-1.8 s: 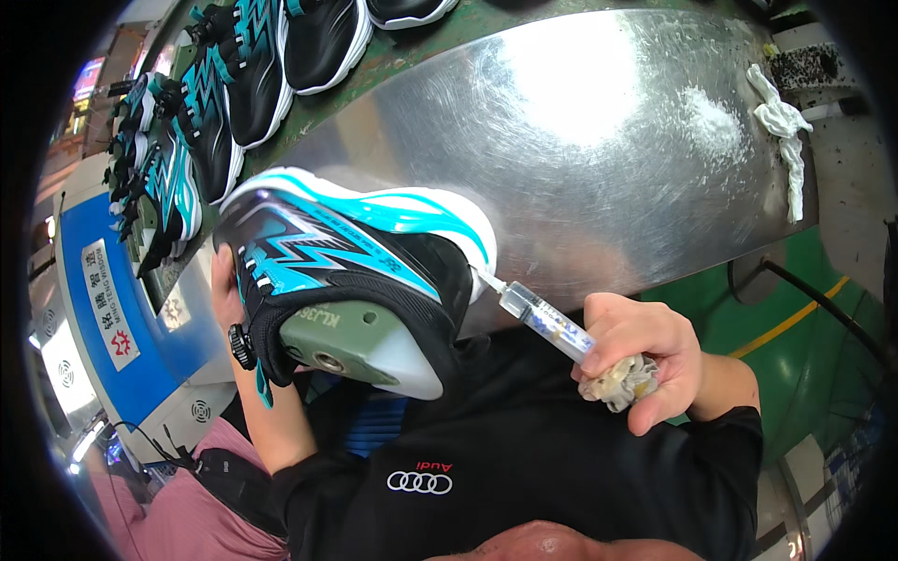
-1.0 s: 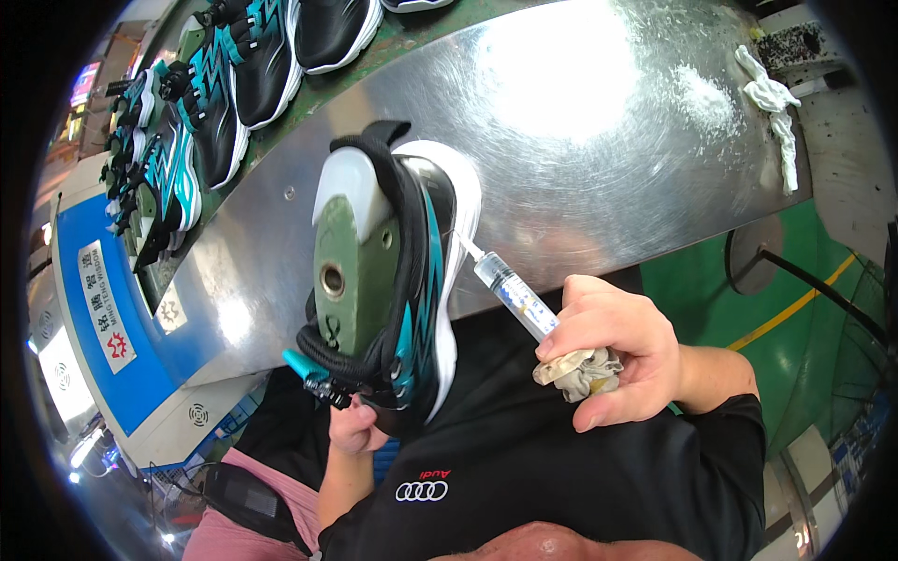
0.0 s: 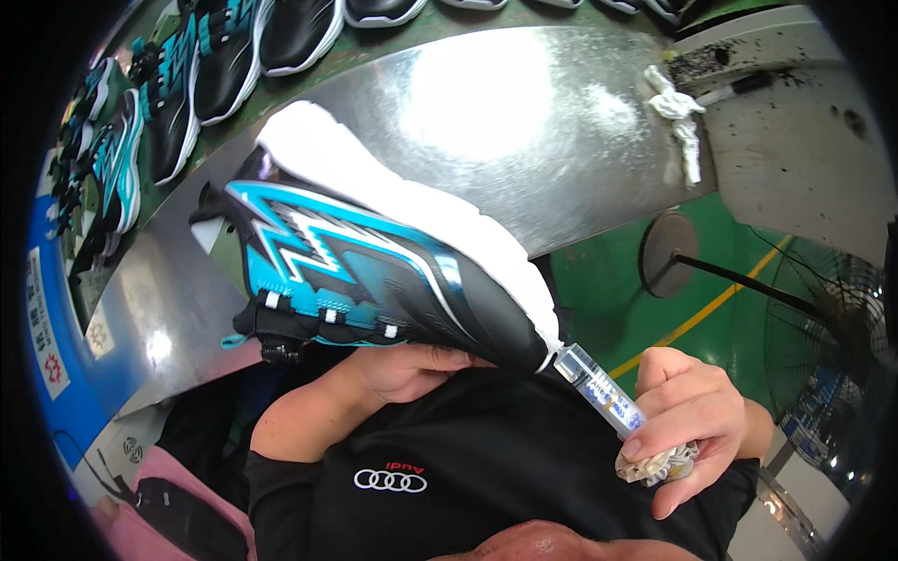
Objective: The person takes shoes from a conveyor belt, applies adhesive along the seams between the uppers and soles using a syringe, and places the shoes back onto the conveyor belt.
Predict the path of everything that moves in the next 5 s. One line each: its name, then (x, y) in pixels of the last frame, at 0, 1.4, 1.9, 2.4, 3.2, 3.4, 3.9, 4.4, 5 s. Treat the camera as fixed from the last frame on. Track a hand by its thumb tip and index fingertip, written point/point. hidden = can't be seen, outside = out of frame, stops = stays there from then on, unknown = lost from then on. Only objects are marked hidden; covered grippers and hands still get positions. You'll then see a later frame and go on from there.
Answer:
black and teal sneaker: (379, 252) (397, 175) (320, 245) outside hidden hidden hidden hidden hidden
adhesive syringe with cloth-wrapped plunger: (609, 400) (649, 338) (576, 162) (549, 158) (548, 168) (571, 158) (565, 145) (571, 143) (601, 166)
black and teal sneaker: (118, 171) (118, 171) (118, 171) (118, 171) (118, 171) (118, 171) (123, 143) (185, 281) (190, 266)
left hand: (455, 364)/(494, 320) (520, 277)/(545, 241) (285, 334)/(213, 255) unknown
right hand: (646, 523)/(627, 457) (581, 413)/(613, 395) (551, 235)/(565, 180) (539, 235)/(547, 181) (545, 247)/(548, 194) (551, 238)/(561, 179) (546, 220)/(556, 166) (548, 219)/(563, 164) (600, 246)/(602, 184)

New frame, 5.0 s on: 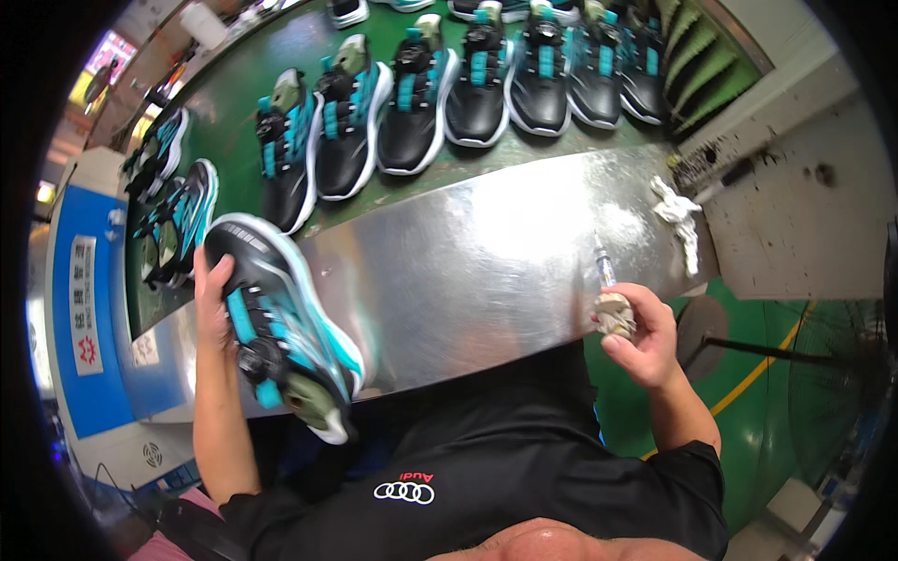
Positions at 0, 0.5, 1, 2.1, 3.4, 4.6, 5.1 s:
adhesive syringe with cloth-wrapped plunger: (606, 278) (481, 283) (391, 312) (460, 292) (515, 339) (489, 380) (588, 434)
black and teal sneaker: (285, 323) (412, 313) (416, 328) (390, 309) (341, 342) (382, 352) (432, 341)
left hand: (228, 256)/(231, 229) (323, 324)/(302, 231) (356, 348)/(311, 254) (288, 289)/(302, 217) (254, 273)/(281, 261) (399, 468)/(409, 403) (480, 432)/(508, 396)
right hand: (604, 339)/(607, 291) (656, 447)/(518, 309) (593, 447)/(401, 330) (575, 392)/(487, 316) (576, 401)/(537, 361) (527, 462)/(501, 407) (621, 529)/(598, 475)

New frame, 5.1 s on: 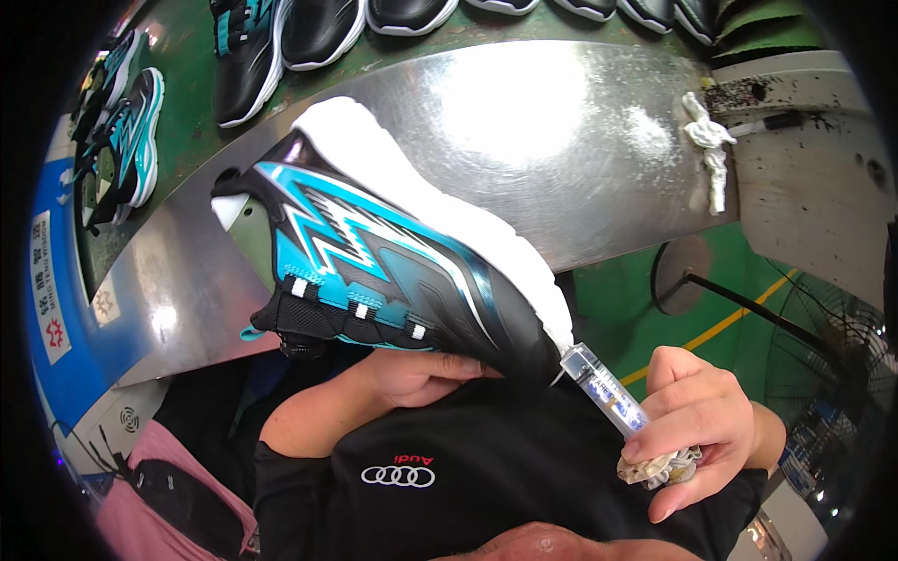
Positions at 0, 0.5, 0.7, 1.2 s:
adhesive syringe with cloth-wrapped plunger: (612, 398) (651, 387) (628, 376) (610, 350)
black and teal sneaker: (400, 252) (437, 222) (442, 201) (419, 174)
left hand: (463, 375)/(499, 328) (516, 295)/(548, 256) (524, 275)/(565, 233) (520, 245)/(563, 211)
right hand: (643, 522)/(625, 458) (624, 497)/(641, 443) (592, 455)/(612, 426) (578, 407)/(594, 400)

